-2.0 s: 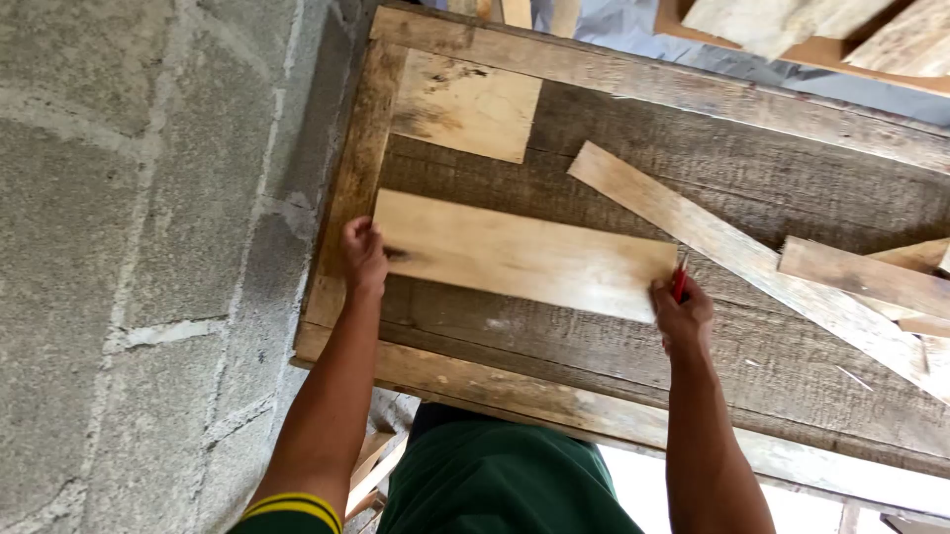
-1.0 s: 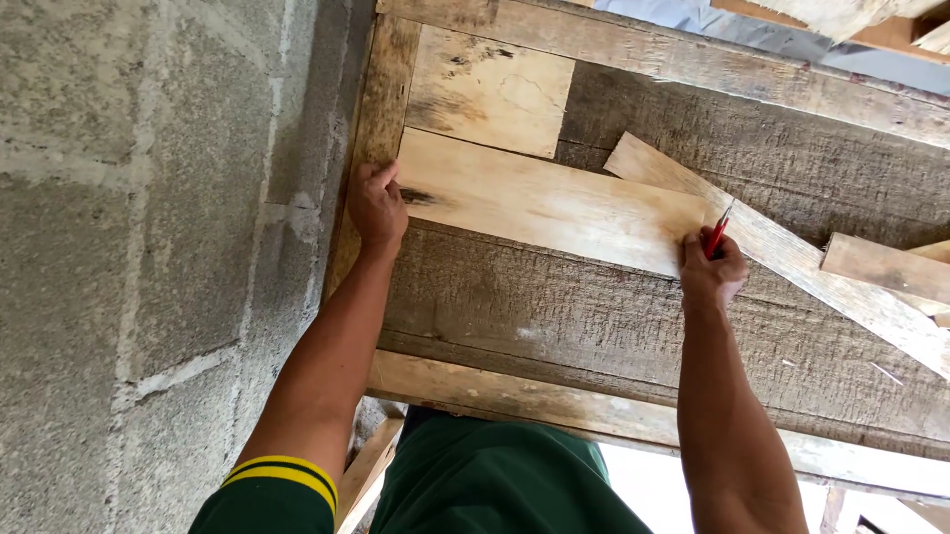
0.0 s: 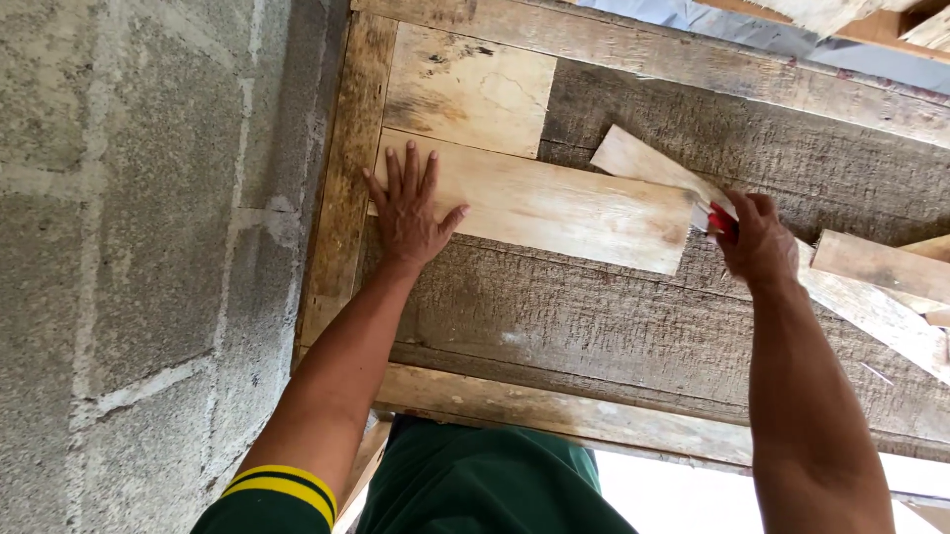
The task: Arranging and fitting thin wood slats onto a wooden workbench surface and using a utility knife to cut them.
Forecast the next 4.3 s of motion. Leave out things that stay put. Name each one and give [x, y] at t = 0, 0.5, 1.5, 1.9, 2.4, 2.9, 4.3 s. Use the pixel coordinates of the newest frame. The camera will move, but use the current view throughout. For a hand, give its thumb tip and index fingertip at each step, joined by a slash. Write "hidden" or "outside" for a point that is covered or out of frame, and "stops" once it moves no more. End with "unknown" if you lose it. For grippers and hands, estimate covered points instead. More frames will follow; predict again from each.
red utility knife: [720, 223] [720, 221] [707, 243] [702, 242] [662, 247] [668, 274] [742, 336]
long narrow pale wood slat: [805, 270] [799, 264] [803, 247] stops
narrow brown wood slat: [886, 267] [886, 267] [886, 267] [886, 267] [886, 267] [886, 267] outside
left hand: [468, 207]/[431, 150] [467, 207]/[430, 150] [471, 205]/[422, 149] [471, 205]/[425, 150] [471, 207]/[433, 150] [466, 202]/[434, 149] [617, 334]/[580, 283]
right hand: [709, 230]/[725, 197] [712, 225]/[729, 197] [686, 239]/[689, 241] [680, 240]/[685, 244] [659, 241]/[669, 248] [653, 276]/[673, 265] [834, 288]/[848, 225]

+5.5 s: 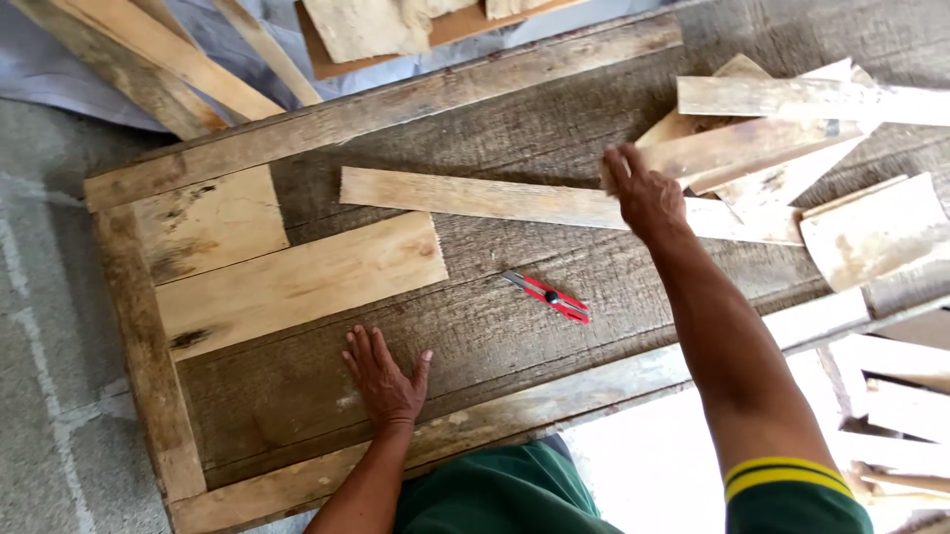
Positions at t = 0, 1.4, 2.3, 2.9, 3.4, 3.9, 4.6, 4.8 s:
short squarish pale wood sheet: [864, 223] [834, 229] [415, 282] [367, 289] [365, 286] [409, 303] [424, 292] [431, 290]
rectangular stained wood sheet: [877, 234] [845, 235] [416, 281] [444, 251] [619, 206] [609, 219] stops
narrow brown wood slat: [742, 145] [722, 132] stops
left hand: [427, 351]/[372, 327] [425, 355]/[366, 328] [393, 351]/[384, 328] [357, 353]/[348, 341] [351, 352]/[344, 339] [366, 354]/[368, 340] [363, 344]/[387, 333] [397, 349]/[399, 335]
right hand: [625, 187]/[610, 149] [866, 278]/[872, 273] [474, 325]/[471, 317] [507, 319]/[506, 316] [607, 260]/[610, 260] [503, 296]/[503, 282] [456, 287]/[455, 263] [459, 289]/[463, 267]

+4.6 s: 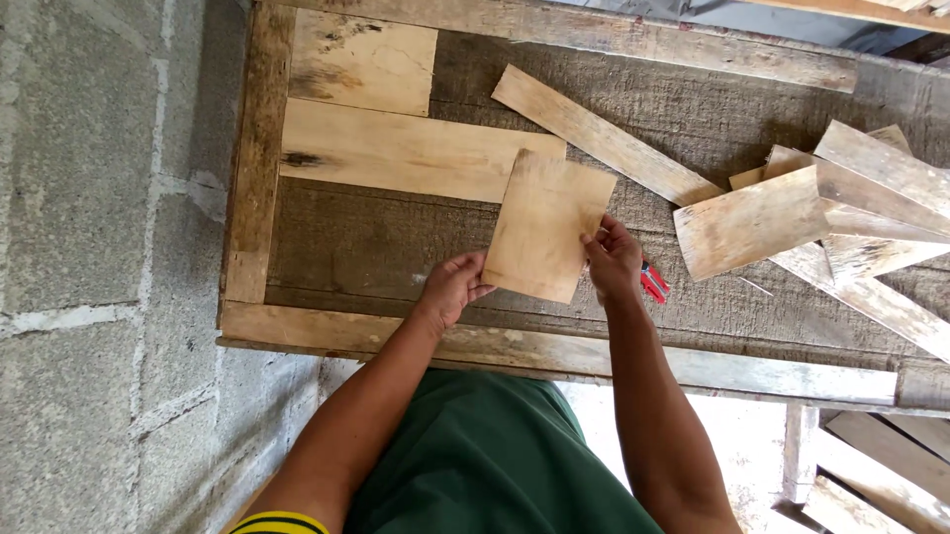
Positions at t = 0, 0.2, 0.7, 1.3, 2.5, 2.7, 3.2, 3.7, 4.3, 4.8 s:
red utility knife: [650, 279] [650, 279] [629, 252] [634, 262] [651, 269] stops
short squarish pale wood sheet: [548, 227] [551, 229] [535, 222] [510, 224] [577, 204] [575, 205] [541, 202] [557, 205] stops
narrow brown wood slat: [864, 194] [864, 194] [864, 194] [864, 194] [866, 202] [885, 202] hidden hidden [524, 201] [642, 177]
left hand: [472, 251]/[490, 252] [493, 269]/[496, 258] [486, 272]/[489, 258] [470, 277]/[470, 263] [529, 254]/[528, 242] [525, 254]/[524, 243] [500, 251]/[498, 241] [523, 240]/[524, 245] [522, 211]/[516, 218] [542, 211]/[545, 194]
right hand: [583, 234]/[589, 212] [583, 237]/[593, 219] [612, 260]/[642, 234] [639, 276]/[651, 261] [758, 181]/[789, 149] [811, 176]/[829, 154] unknown

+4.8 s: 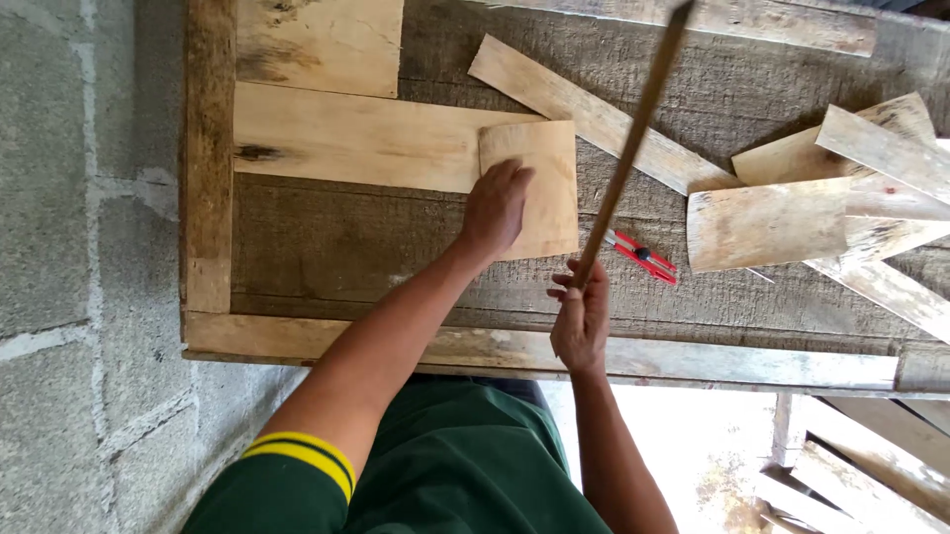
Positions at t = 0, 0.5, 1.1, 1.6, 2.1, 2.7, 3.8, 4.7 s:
short squarish pale wood sheet: [534, 187] [539, 188] [490, 187] [518, 187] [524, 178] stops
narrow brown wood slat: [634, 148] [706, 222] [588, 178] [492, 174] [481, 166] stops
left hand: [526, 190]/[528, 171] [538, 157]/[549, 109] [465, 245]/[441, 226] [462, 237]/[460, 230] [478, 206]/[464, 190] [482, 201]/[470, 185] [480, 187]/[464, 169] [476, 185]/[451, 169]
right hand: [570, 287]/[581, 254] [634, 320]/[637, 290] [578, 293]/[595, 255] [486, 268]/[532, 221] [488, 259]/[530, 214] [482, 254]/[518, 212] [482, 252]/[517, 219] [477, 261]/[515, 220]

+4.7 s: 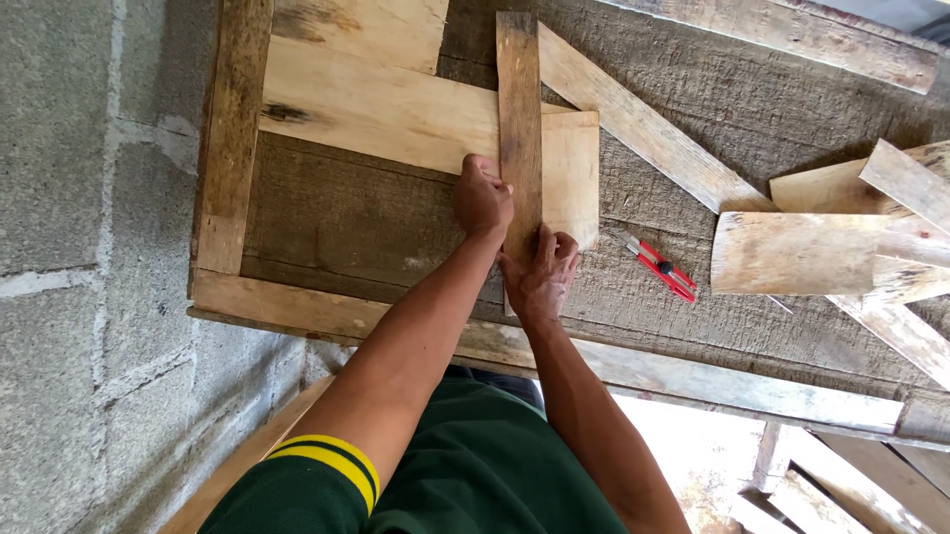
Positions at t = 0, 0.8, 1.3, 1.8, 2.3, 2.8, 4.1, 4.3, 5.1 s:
red utility knife: [662, 267] [662, 267] [662, 267] [662, 267] [662, 267] [664, 252] [550, 136] [548, 136] [549, 148]
short squarish pale wood sheet: [560, 177] [567, 174] [578, 166] stops
left hand: [508, 183]/[487, 163] [508, 180]/[488, 167] [510, 185]/[497, 155] [517, 164]/[521, 141] [528, 250]/[529, 156] [518, 219]/[528, 153] [531, 238]/[529, 158] [531, 249]/[529, 160] [530, 247]/[531, 155]
right hand: [499, 259]/[544, 224] [506, 264]/[547, 224] [503, 262]/[546, 224] [503, 265]/[547, 228] [621, 274]/[639, 245] [648, 270]/[675, 261] [554, 181]/[560, 138] [555, 175]/[558, 136] [558, 198]/[560, 150]

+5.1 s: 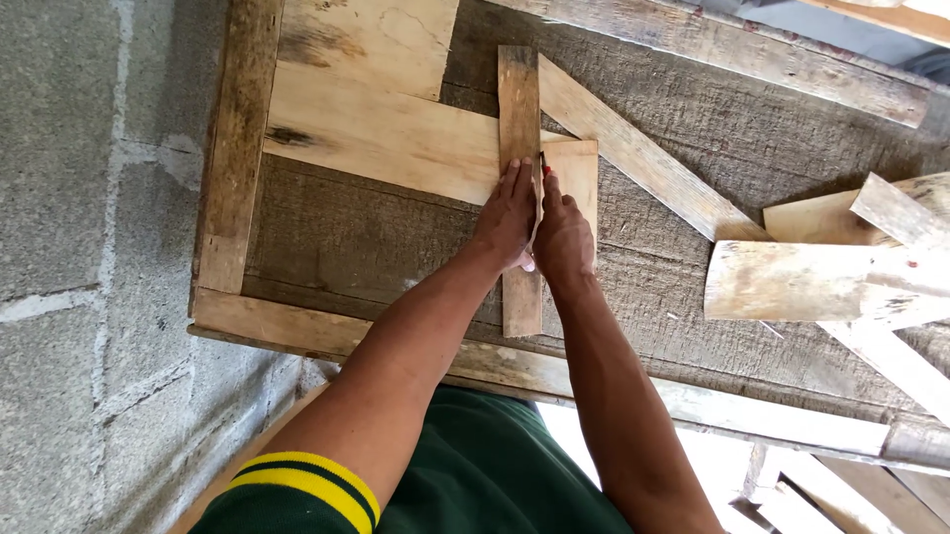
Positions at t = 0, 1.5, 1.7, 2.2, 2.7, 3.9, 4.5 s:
red utility knife: [546, 172] [548, 234] [547, 244] [548, 270] [547, 285] [577, 275] [547, 165]
left hand: [526, 269]/[528, 178] [514, 252]/[533, 175] [517, 233]/[531, 174] [518, 262]/[530, 175] [516, 255]/[554, 183] [521, 268]/[530, 174] [519, 263]/[529, 172]
right hand: [555, 222]/[558, 175] [551, 280]/[558, 232] [552, 293]/[558, 244] [550, 318]/[556, 271] [547, 329]/[555, 287] [577, 313]/[580, 271] [547, 208]/[560, 163]

